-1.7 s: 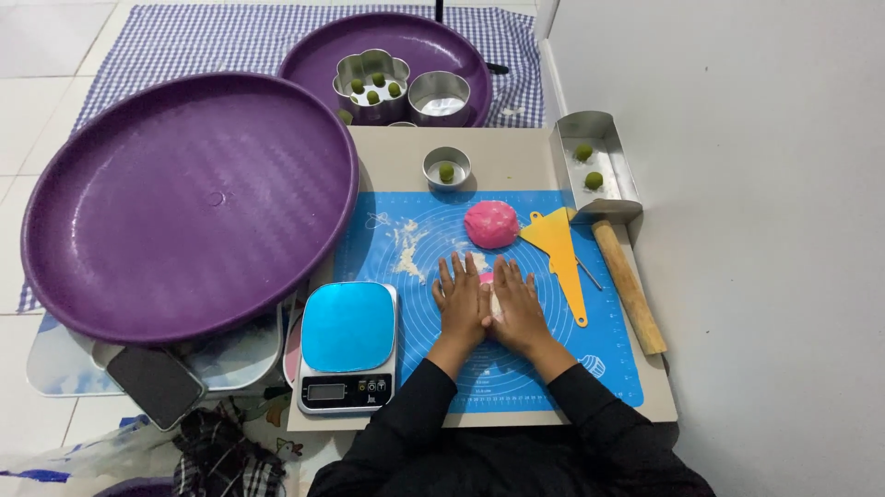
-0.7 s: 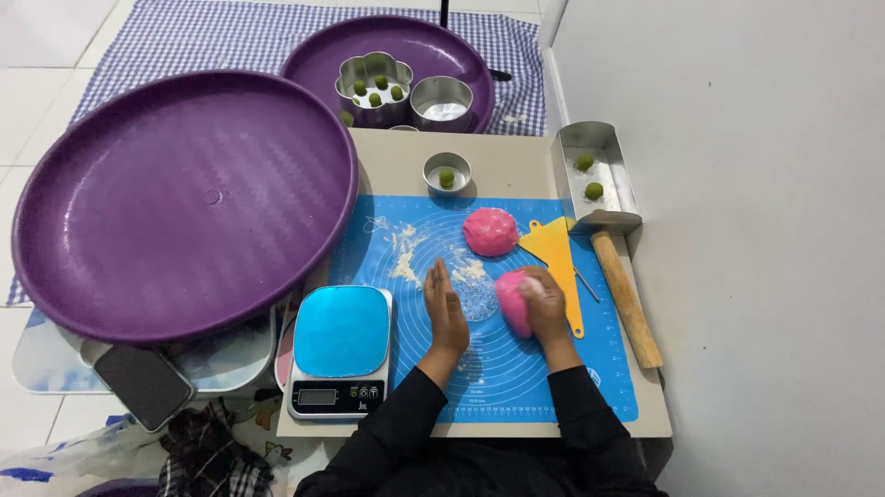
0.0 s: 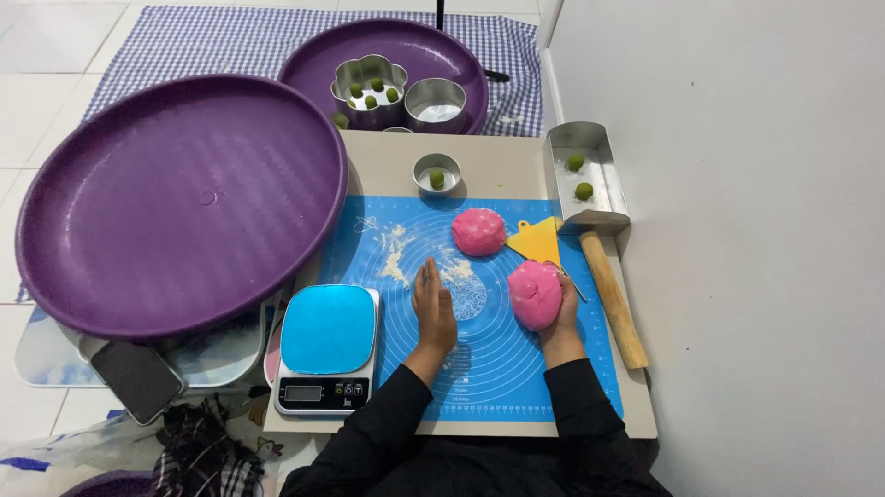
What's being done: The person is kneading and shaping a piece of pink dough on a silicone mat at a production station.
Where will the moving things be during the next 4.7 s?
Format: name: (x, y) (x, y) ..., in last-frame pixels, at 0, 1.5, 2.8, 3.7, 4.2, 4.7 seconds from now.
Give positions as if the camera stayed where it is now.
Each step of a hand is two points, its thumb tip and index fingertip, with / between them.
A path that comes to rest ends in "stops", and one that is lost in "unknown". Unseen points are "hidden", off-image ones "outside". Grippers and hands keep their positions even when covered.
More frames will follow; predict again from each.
pink dough ball: (534, 294) (537, 291) (494, 316) (481, 339) (485, 337) (469, 348)
left hand: (444, 287)/(429, 257) (444, 283)/(431, 254) (518, 351)/(479, 276) (483, 363)/(475, 316) (452, 319)/(495, 329) (476, 352)/(469, 311)
right hand: (556, 273)/(546, 267) (574, 266)/(547, 255) (537, 292)/(502, 286) (465, 332)/(476, 310) (486, 356)/(493, 352) (470, 382)/(474, 363)

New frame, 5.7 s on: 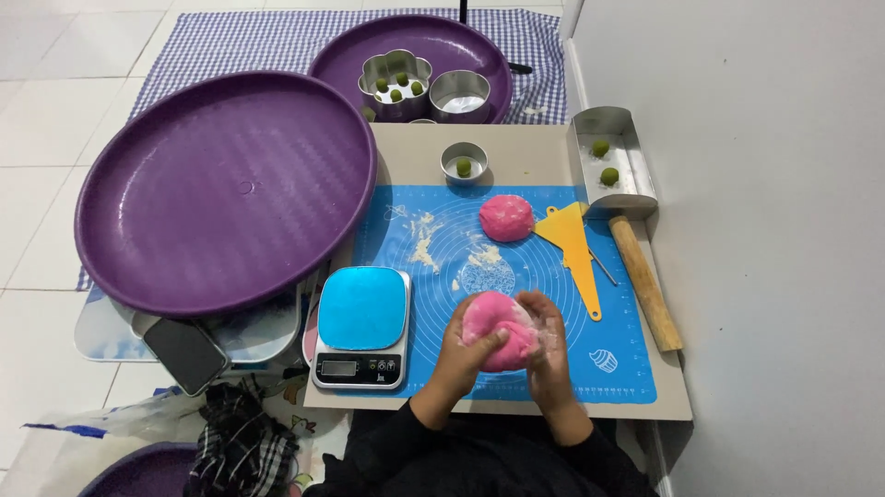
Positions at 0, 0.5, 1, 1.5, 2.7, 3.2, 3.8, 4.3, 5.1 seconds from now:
pink dough ball: (499, 330) (502, 330) (494, 326) (494, 332) (506, 356) (494, 357) (540, 336) (518, 358) (563, 343)
left hand: (507, 334)/(490, 298) (497, 338)/(488, 289) (498, 327)/(474, 282) (505, 327)/(481, 288) (518, 328)/(513, 306) (493, 316)/(506, 320) (500, 322)/(480, 300) (516, 351)/(512, 340) (498, 326)/(515, 315)
right hand: (538, 349)/(529, 295) (508, 333)/(522, 294) (500, 337)/(514, 292) (509, 342)/(509, 301) (528, 339)/(508, 315) (468, 396)/(502, 358) (561, 312)/(568, 321) (552, 366)/(517, 328) (602, 337)/(583, 336)

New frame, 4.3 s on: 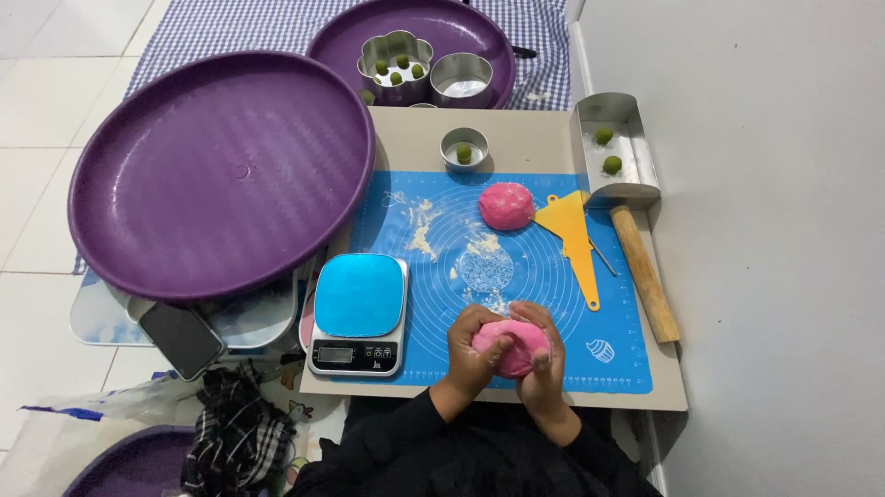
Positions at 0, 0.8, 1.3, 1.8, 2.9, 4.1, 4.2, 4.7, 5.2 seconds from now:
pink dough ball: (512, 347) (558, 332) (494, 349) (505, 343) (495, 340) (477, 332) (478, 338) (485, 341) (512, 349)
left hand: (510, 339)/(506, 328) (493, 314)/(511, 303) (507, 325)/(506, 318) (505, 374)/(510, 303) (496, 356)/(490, 297) (494, 342)/(480, 296) (492, 357)/(492, 292) (497, 340)/(514, 323) (508, 359)/(507, 305)
right hand: (545, 355)/(512, 316) (597, 327)/(578, 325) (469, 388)/(472, 380) (506, 355)/(541, 292) (496, 347)/(500, 296) (464, 412)/(499, 312) (479, 386)/(520, 311) (457, 413)/(466, 363) (515, 357)/(519, 353)

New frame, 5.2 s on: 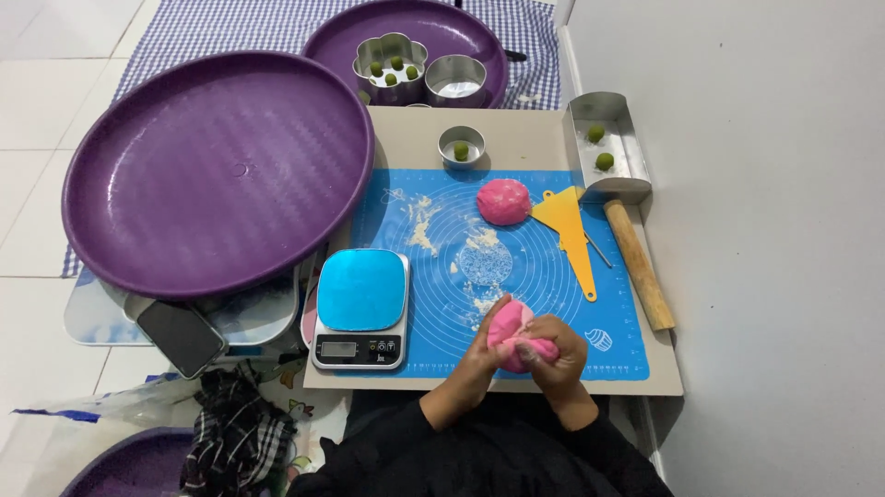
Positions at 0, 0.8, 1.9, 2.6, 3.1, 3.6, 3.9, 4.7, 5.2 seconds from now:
pink dough ball: (517, 338) (529, 360) (531, 353) (494, 349) (503, 371) (537, 339) (511, 357) (515, 361) (506, 331)
left hand: (514, 347)/(510, 296) (536, 379)/(540, 360) (538, 354)/(536, 323) (465, 293)/(460, 325) (469, 301)/(507, 325) (549, 355)/(525, 297) (513, 343)/(507, 343) (535, 396)/(515, 337) (442, 347)/(455, 276)
right hand: (520, 345)/(523, 342) (562, 359)/(572, 292) (537, 335)/(539, 358) (561, 352)/(541, 307) (494, 388)/(501, 360) (548, 331)/(557, 348) (533, 361)/(522, 345) (546, 326)/(489, 295) (526, 293)/(505, 323)

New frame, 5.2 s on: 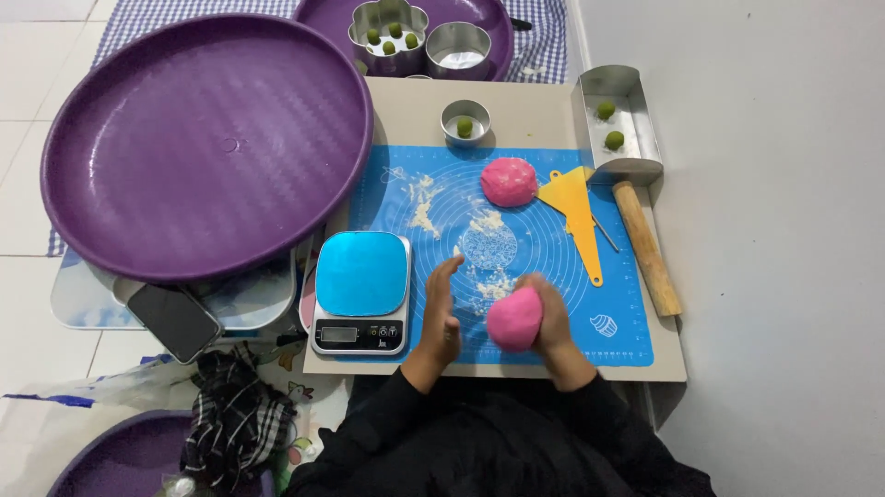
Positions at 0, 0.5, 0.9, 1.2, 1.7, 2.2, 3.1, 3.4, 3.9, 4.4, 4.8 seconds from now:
pink dough ball: (514, 319) (468, 243) (471, 235) (471, 235) (471, 235) (471, 235) (471, 235) (471, 235) (471, 238) (525, 247) (472, 281)
left hand: (448, 334)/(460, 260) (436, 298)/(441, 257) (441, 289)/(443, 259) (441, 288)/(442, 259) (439, 285)/(441, 257) (435, 286)/(438, 257) (437, 286)/(439, 258) (436, 284)/(438, 258) (438, 286)/(436, 259) (475, 291)/(467, 264) (473, 273)/(464, 255)
right hand: (535, 279)/(512, 309) (434, 239)/(456, 235) (478, 191)/(477, 175) (487, 231)/(502, 199) (466, 318)/(488, 268) (506, 344)/(506, 299) (489, 339)/(498, 288) (496, 261)/(513, 227) (442, 236)/(454, 232) (553, 219)/(540, 238) (523, 305)/(495, 235)

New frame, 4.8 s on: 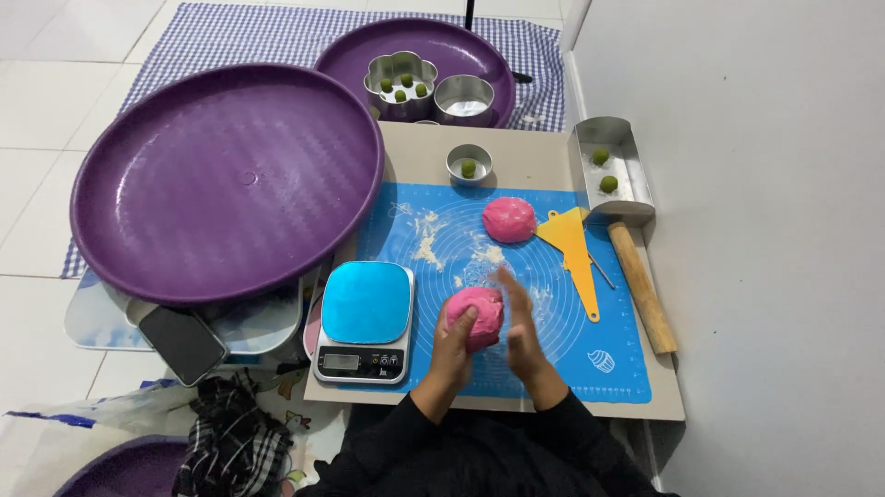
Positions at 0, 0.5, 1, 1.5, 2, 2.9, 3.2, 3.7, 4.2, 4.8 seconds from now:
pink dough ball: (473, 316) (513, 339) (509, 336) (501, 302) (504, 294) (504, 294) (504, 294) (504, 294) (529, 310) (531, 328)
left hand: (474, 309)/(466, 291) (519, 340)/(505, 307) (537, 380)/(491, 292) (501, 331)/(483, 288) (446, 328)/(422, 292) (420, 339)/(409, 299) (422, 336)/(410, 294) (425, 329)/(416, 291) (439, 314)/(441, 287) (536, 366)/(500, 284)
right hand: (521, 340)/(496, 273) (530, 300)/(480, 292) (514, 318)/(502, 304) (494, 299)/(501, 275) (423, 264)/(421, 227) (414, 214)/(431, 190) (489, 195)/(469, 191) (472, 291)/(484, 264) (511, 297)/(523, 300) (527, 311)/(525, 321)

